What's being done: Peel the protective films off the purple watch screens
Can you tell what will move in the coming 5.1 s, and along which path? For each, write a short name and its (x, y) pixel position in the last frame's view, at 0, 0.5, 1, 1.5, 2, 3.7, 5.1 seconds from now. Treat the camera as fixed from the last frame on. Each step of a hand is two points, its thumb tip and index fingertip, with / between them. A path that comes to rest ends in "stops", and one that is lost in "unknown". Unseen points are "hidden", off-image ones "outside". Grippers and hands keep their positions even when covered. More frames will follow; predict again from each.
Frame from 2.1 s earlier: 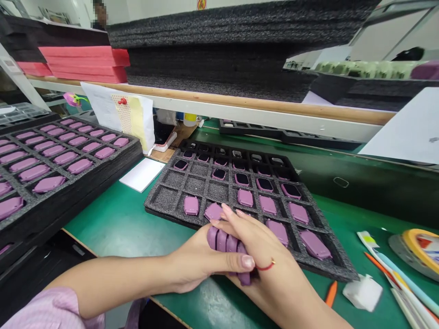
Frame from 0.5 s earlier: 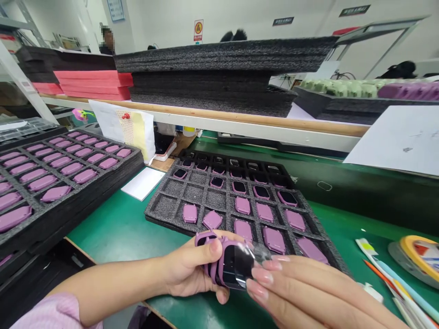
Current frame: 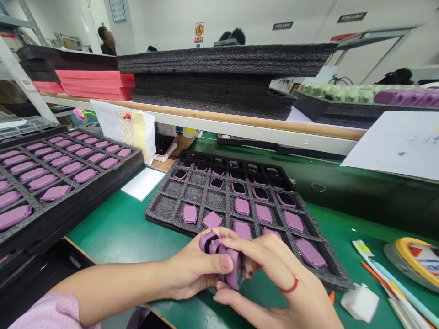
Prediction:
purple smartwatch body: (232, 265) (236, 251) (217, 193) (213, 199) stops
purple smartwatch body: (222, 254) (217, 260) (226, 258) (229, 252) (226, 247) (224, 260) (193, 193)
purple smartwatch body: (213, 246) (210, 260) (213, 260) (209, 252) (211, 248) (208, 257) (223, 250)
purple smartwatch body: (205, 241) (203, 238) (206, 256) (202, 254) (203, 249) (201, 240) (205, 254)
left hand: (231, 255)/(236, 245) (220, 234)/(246, 246) (234, 241)/(238, 248) (225, 223)/(235, 251) (221, 216)/(230, 249) (221, 227)/(231, 253) (221, 220)/(238, 249)
right hand: (221, 278)/(224, 240) (228, 276)/(233, 223) (212, 196)/(216, 187) (221, 264)/(228, 249) (225, 260)/(229, 260) unknown

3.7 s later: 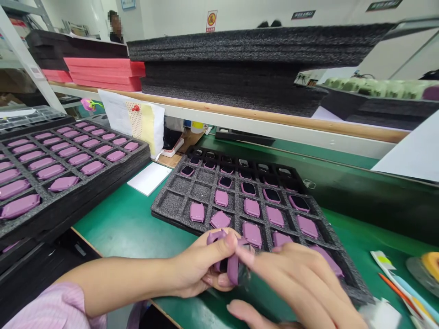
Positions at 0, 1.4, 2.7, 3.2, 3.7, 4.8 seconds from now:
purple smartwatch body: (234, 262) (200, 190) stops
purple smartwatch body: (219, 260) (237, 253) (240, 254) (240, 257) (238, 255) (170, 202)
purple smartwatch body: (212, 241) (217, 256) (218, 257) (217, 258) (217, 258) (238, 294)
clear protective film: hidden hidden (287, 241) (269, 246) (252, 250) hidden
left hand: (237, 231)/(244, 257) (235, 222)/(251, 253) (237, 219)/(262, 251) (234, 220)/(261, 252) (236, 223)/(249, 254) (273, 305)/outside

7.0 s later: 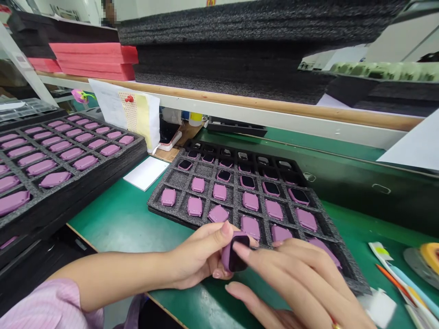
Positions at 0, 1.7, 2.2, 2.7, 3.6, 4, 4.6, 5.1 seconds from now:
purple smartwatch body: (237, 252) (179, 178) stops
stack of purple smartwatch bodies: hidden (198, 156) (227, 171) (248, 177) (243, 236) (250, 251) (248, 254) (247, 254)
right hand: (234, 273)/(236, 237) (195, 159)/(197, 153) (224, 173)/(225, 166) (245, 179)/(243, 172) (230, 241)/(229, 205) (228, 253)/(246, 200) (224, 260)/(245, 199) (222, 263)/(240, 201)

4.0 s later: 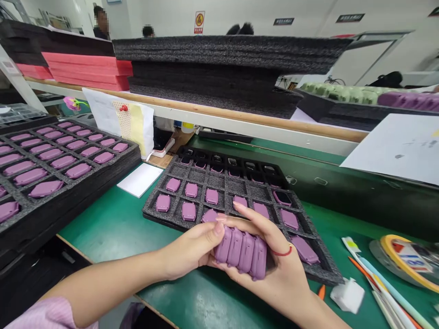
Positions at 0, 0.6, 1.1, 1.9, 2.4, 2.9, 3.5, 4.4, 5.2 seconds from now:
stack of purple smartwatch bodies: (240, 250) (238, 254) (238, 253) (238, 254) (226, 252) (228, 258) (231, 264) (234, 252) (238, 255)
left hand: (229, 224)/(242, 246) (254, 311)/(251, 253) (252, 304)/(253, 251) (253, 298)/(251, 254) (263, 294)/(256, 255) (248, 288)/(251, 246) (253, 290)/(259, 263) (259, 309)/(253, 245) (238, 262)/(240, 241)
right hand: (222, 255)/(235, 204) (218, 261)/(234, 203) (216, 264)/(230, 204) (216, 267)/(239, 203) (215, 267)/(220, 218) (211, 276)/(215, 218) (214, 278)/(217, 202) (217, 273)/(235, 206) (219, 258)/(245, 200)

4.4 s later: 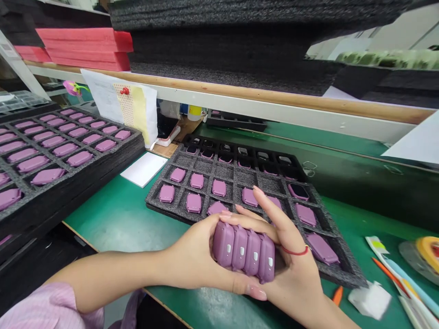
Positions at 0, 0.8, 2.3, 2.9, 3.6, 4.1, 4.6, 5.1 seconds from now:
stack of purple smartwatch bodies: (244, 251) (248, 255) (236, 256) (236, 258) (237, 264) (235, 267) stops
left hand: (272, 318)/(266, 244) (249, 264)/(250, 238) (275, 312)/(257, 235) (257, 303)/(251, 220) (254, 321)/(255, 215) outside/(259, 225) outside/(262, 240) outside/(254, 252)
right hand: (223, 272)/(247, 200) (226, 255)/(261, 193) (227, 262)/(258, 220) (224, 266)/(238, 227) (219, 275)/(229, 234) (224, 288)/(230, 237) (263, 282)/(257, 272) (273, 275)/(273, 297)

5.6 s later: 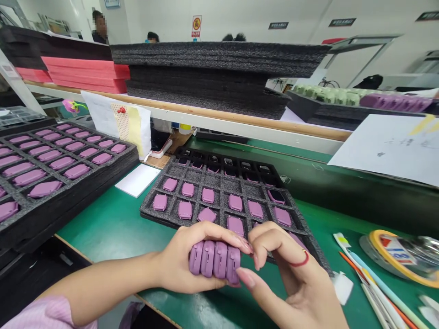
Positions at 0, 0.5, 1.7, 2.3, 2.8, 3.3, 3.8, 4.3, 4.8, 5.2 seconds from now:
stack of purple smartwatch bodies: (215, 260) (215, 255) (225, 255) (218, 258) (220, 253) (213, 235) (222, 246) (218, 238) (223, 242) (222, 242)
small white wiping cloth: (342, 287) (342, 287) (342, 287) (342, 287) (342, 287) (342, 287) (338, 281) outside (366, 253) (248, 248)
left hand: (235, 291)/(245, 247) (234, 285)/(237, 230) (234, 278)/(237, 211) (236, 295)/(237, 235) (243, 302)/(238, 245) (237, 258)/(221, 226) (235, 261)/(233, 231) (231, 251)/(230, 222) (239, 265)/(236, 233) (238, 262)/(236, 234)
right hand: (237, 256)/(259, 268) (237, 264)/(243, 242) (243, 261)/(241, 241) (244, 276)/(233, 264) (252, 266)/(249, 274) (245, 262)/(235, 263) (342, 271)/(344, 274) outside unknown

